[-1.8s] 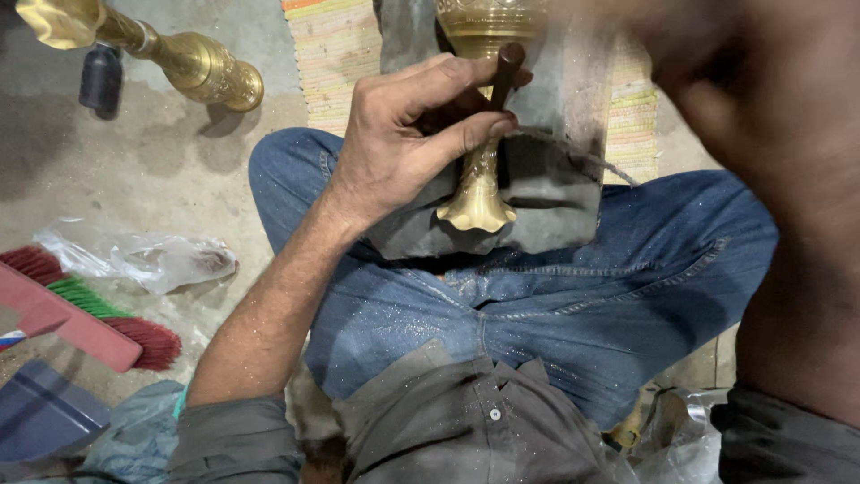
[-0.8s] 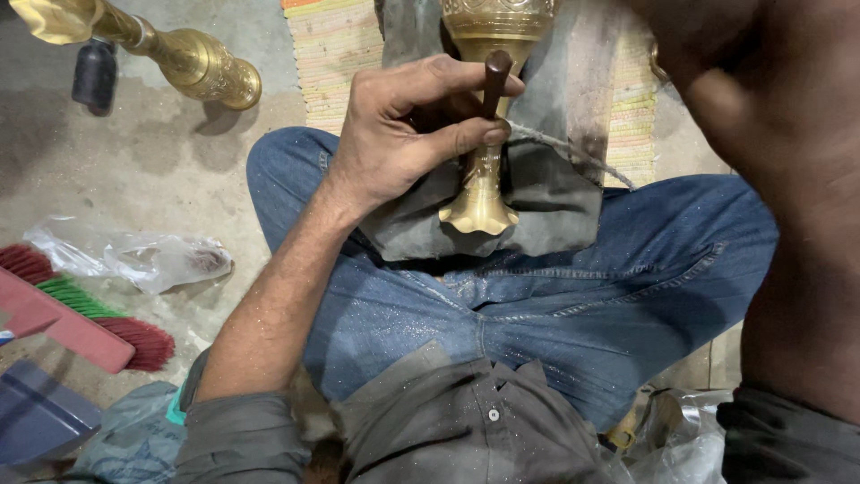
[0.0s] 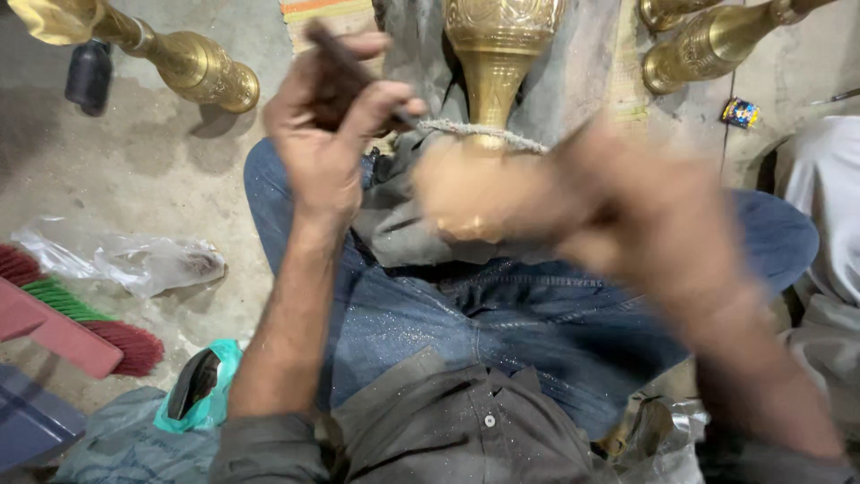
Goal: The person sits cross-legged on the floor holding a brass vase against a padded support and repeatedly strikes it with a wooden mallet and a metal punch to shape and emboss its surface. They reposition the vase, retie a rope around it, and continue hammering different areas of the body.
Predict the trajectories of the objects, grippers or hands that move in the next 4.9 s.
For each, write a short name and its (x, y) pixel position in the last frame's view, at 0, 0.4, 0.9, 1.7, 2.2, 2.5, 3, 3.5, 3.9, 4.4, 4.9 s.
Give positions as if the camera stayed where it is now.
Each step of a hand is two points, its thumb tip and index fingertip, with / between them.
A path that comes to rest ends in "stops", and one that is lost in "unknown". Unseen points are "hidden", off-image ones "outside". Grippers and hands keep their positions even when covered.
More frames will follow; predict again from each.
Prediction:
wooden mallet: (497, 191) (475, 236) (630, 123) (616, 48) (691, 45) (680, 43) (609, 41) (644, 29) (618, 42) (642, 25) (716, 39)
metal punch: (356, 74) (388, 84) (513, 82) (517, 83) (515, 80) (515, 80) (515, 85) (513, 85) (506, 92) (499, 91) (495, 90)
left hand: (401, 95)/(392, 58) (415, 112)/(404, 71) (510, 122)/(510, 66) (513, 128)/(506, 71) (510, 126)/(505, 73) (508, 127)/(505, 68) (513, 127)/(514, 66) (502, 127)/(508, 73) (496, 133)/(505, 75) (493, 135)/(503, 88) (495, 139)/(507, 90)
right hand: (552, 206)/(559, 164) (521, 249)/(513, 214) (588, 180)/(628, 138) (657, 91)/(679, 42) (661, 74)/(689, 43) (663, 71)/(691, 47) (668, 77)/(684, 41) (654, 68)/(683, 31) (657, 74)/(685, 53) (663, 73)/(690, 67) (654, 73)/(670, 33)

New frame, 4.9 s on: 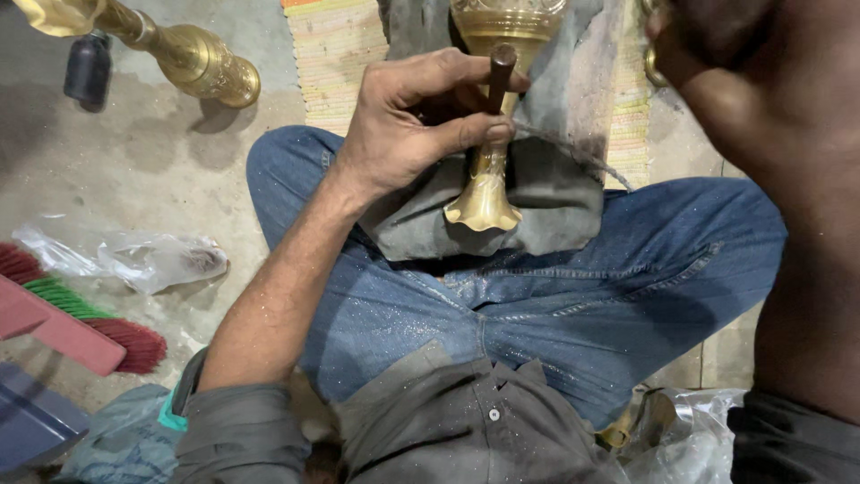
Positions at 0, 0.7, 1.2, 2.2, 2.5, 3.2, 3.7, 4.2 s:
wooden mallet: (719, 27) (726, 10) (671, 15) (662, 39) (589, 62) (630, 32) (655, 43) (592, 56)
metal punch: (499, 81) (490, 86) (484, 78) (510, 107) (507, 112) (507, 108) (503, 110) (496, 114)
left hand: (499, 130)/(510, 80) (489, 131)/(506, 90) (501, 137)/(499, 79) (509, 154)/(501, 100) (508, 154)/(502, 102) (507, 157)/(500, 104) (502, 160)/(497, 107) (497, 159)/(496, 111)
right hand: (657, 62)/(673, 21) (673, 40)/(679, 4) (692, 44)/(709, 10) (624, 90)/(657, 68) (630, 98)/(647, 63) (636, 87)/(660, 51) (624, 80)/(657, 37) (629, 93)/(649, 58)

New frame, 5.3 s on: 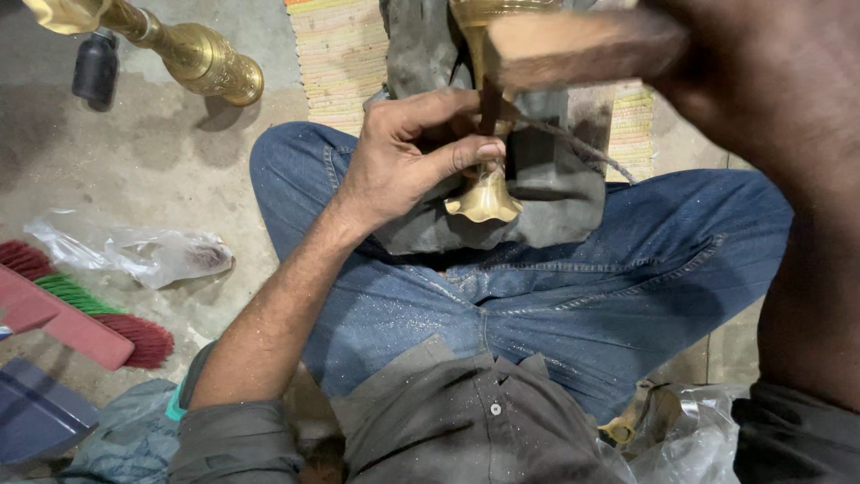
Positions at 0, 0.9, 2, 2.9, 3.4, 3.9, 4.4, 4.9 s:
wooden mallet: (591, 48) (571, 66) (627, 121) (609, 43) (655, 38) (614, 41) (585, 63) (584, 64)
metal punch: (489, 110) (463, 112) (502, 101) (507, 105) (502, 103) (503, 106) (503, 107) (498, 111)
left hand: (490, 151)/(498, 112) (465, 137)/(474, 108) (502, 147)/(493, 87) (508, 146)/(496, 94) (504, 148)/(496, 97) stops
right hand: (633, 66)/(661, 49) (602, 91)/(629, 50) (586, 183)/(628, 140) (629, 93)/(654, 56) (611, 89)/(645, 37) (611, 102)/(637, 61) (618, 94)/(637, 49) (617, 95)/(636, 48)

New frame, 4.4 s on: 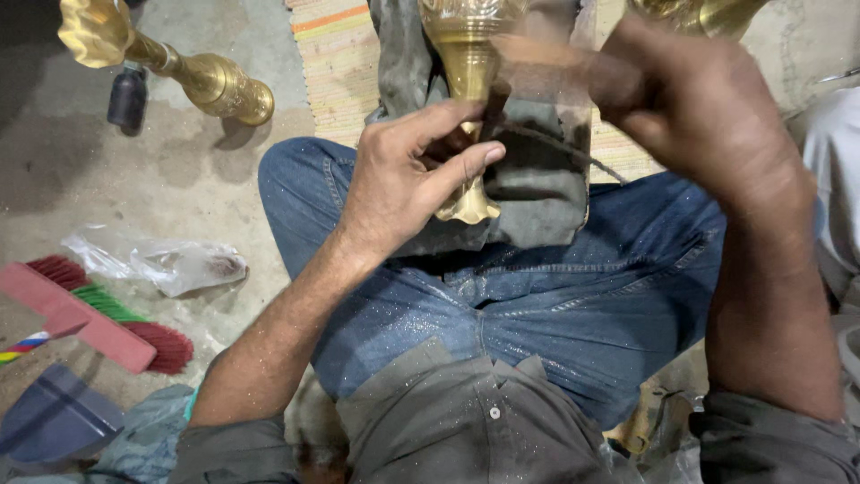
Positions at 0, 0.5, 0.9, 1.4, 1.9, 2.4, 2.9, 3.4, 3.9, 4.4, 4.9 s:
wooden mallet: (571, 70) (571, 70) (567, 66) (578, 53) (636, 28) (598, 38) (575, 60) (632, 34) (569, 65) (566, 73) (627, 46)
metal punch: (492, 114) (487, 119) (487, 117) (488, 113) (495, 113) (492, 112) (486, 119) (480, 120) (486, 126) (482, 136) (482, 79)
left hand: (493, 156)/(481, 112) (491, 156)/(479, 106) (490, 156)/(482, 110) (491, 156)/(486, 112) (494, 158)/(490, 113) (492, 157)/(489, 115) (487, 158)/(491, 117) (482, 159)/(490, 121) (486, 162)/(490, 126) (483, 171)/(491, 131) (484, 117)/(478, 69)
right hand: (605, 97)/(620, 54) (605, 98)/(620, 53) (613, 90)/(627, 50) (610, 89)/(627, 45) (614, 83)/(631, 34) (610, 85)/(636, 67) (617, 88)/(636, 47) (617, 87)/(631, 43) (613, 81)/(630, 51) (596, 74)/(622, 47) (610, 87)/(640, 52)

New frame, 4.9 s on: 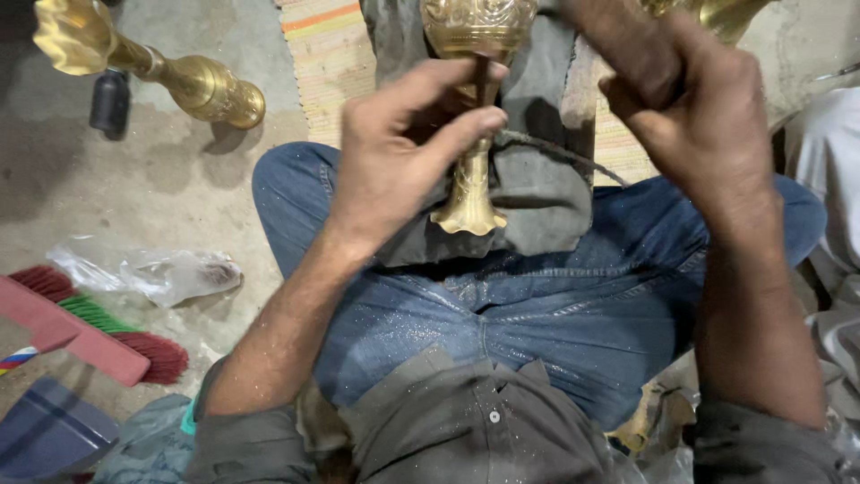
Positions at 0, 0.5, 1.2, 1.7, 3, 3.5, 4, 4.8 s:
wooden mallet: (629, 47) (603, 48) (594, 44) (621, 28) (676, 21) (675, 22) (596, 30) (699, 18)
metal punch: (484, 83) (506, 80) (504, 80) (504, 80) (498, 80) (496, 80) (495, 88) (490, 88)
left hand: (486, 122)/(480, 73) (507, 126)/(496, 74) (506, 124)/(495, 72) (503, 125)/(491, 78) (498, 129)/(493, 74) (490, 128)/(489, 75) (493, 131)/(489, 79) (487, 130)/(493, 86)
right hand: (611, 89)/(642, 53) (613, 86)/(642, 46) (631, 84)/(656, 48) (641, 74)/(657, 31) (658, 63)/(672, 36) (650, 53)/(678, 36) (662, 60)/(674, 38) (645, 49)/(661, 33)

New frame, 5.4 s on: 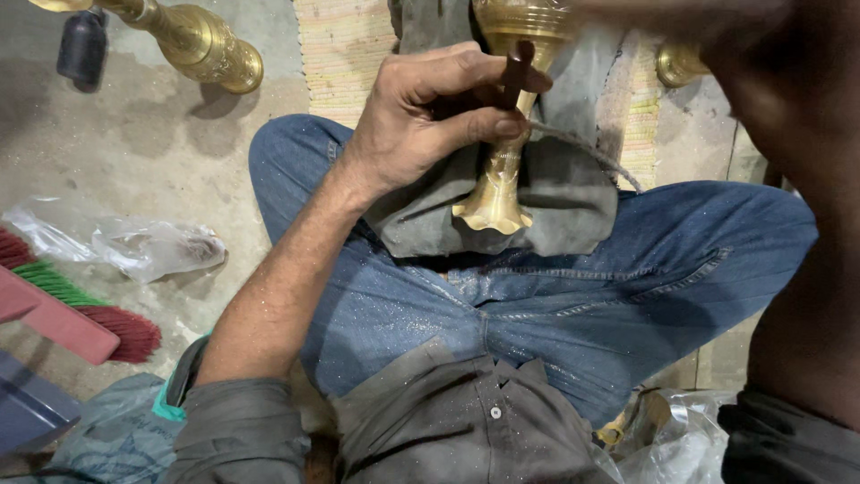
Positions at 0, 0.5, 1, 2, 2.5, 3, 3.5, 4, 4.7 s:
wooden mallet: (658, 13) (615, 69) (503, 217) (729, 38) (629, 34) (635, 24) (714, 24) (723, 30) (634, 19)
metal punch: (515, 78) (449, 62) (413, 70) (542, 60) (534, 66) (536, 61) (538, 60) (529, 62) (523, 69)
engraved brass vase: (520, 95) (520, 95) (512, 77) stops
left hand: (510, 126)/(527, 87) (462, 94)/(465, 61) (436, 96)/(428, 53) (534, 112)/(531, 51) (530, 110)/(523, 57) (526, 112)/(527, 52) (527, 113)/(532, 50) (523, 114)/(531, 53) (517, 116)/(520, 60)
right hand: (698, 49)/(706, 32) (623, 129)/(642, 99) (528, 240)/(531, 200) (666, 69)/(708, 60) (677, 66)/(699, 36) (672, 63)/(700, 32) (691, 58)/(709, 39) (695, 48)/(729, 50) (705, 41)/(726, 38)

